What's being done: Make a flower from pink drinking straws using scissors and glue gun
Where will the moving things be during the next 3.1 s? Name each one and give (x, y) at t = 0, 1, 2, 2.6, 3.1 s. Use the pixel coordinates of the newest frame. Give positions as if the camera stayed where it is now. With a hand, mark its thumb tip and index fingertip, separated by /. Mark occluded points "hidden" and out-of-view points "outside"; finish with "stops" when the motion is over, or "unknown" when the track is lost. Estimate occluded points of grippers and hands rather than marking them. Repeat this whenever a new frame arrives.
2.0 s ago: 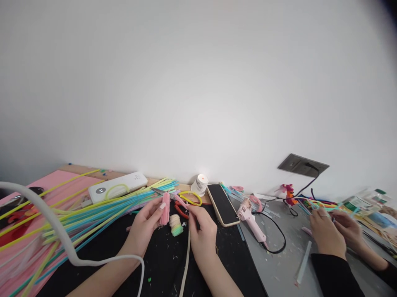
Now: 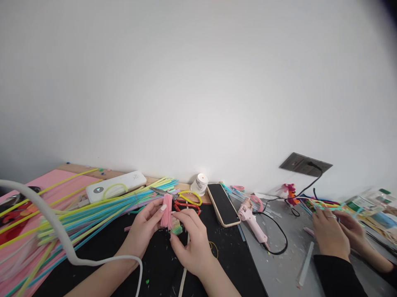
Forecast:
bundle of short pink straws: (166, 211) (177, 225) stops
left hand: (169, 206)/(168, 199) (178, 216)/(181, 207) (178, 218)/(182, 209) (180, 218)/(186, 210) (181, 219)/(187, 211)
right hand: (176, 233)/(171, 216) (191, 215)/(188, 213) (187, 217)/(183, 227) stops

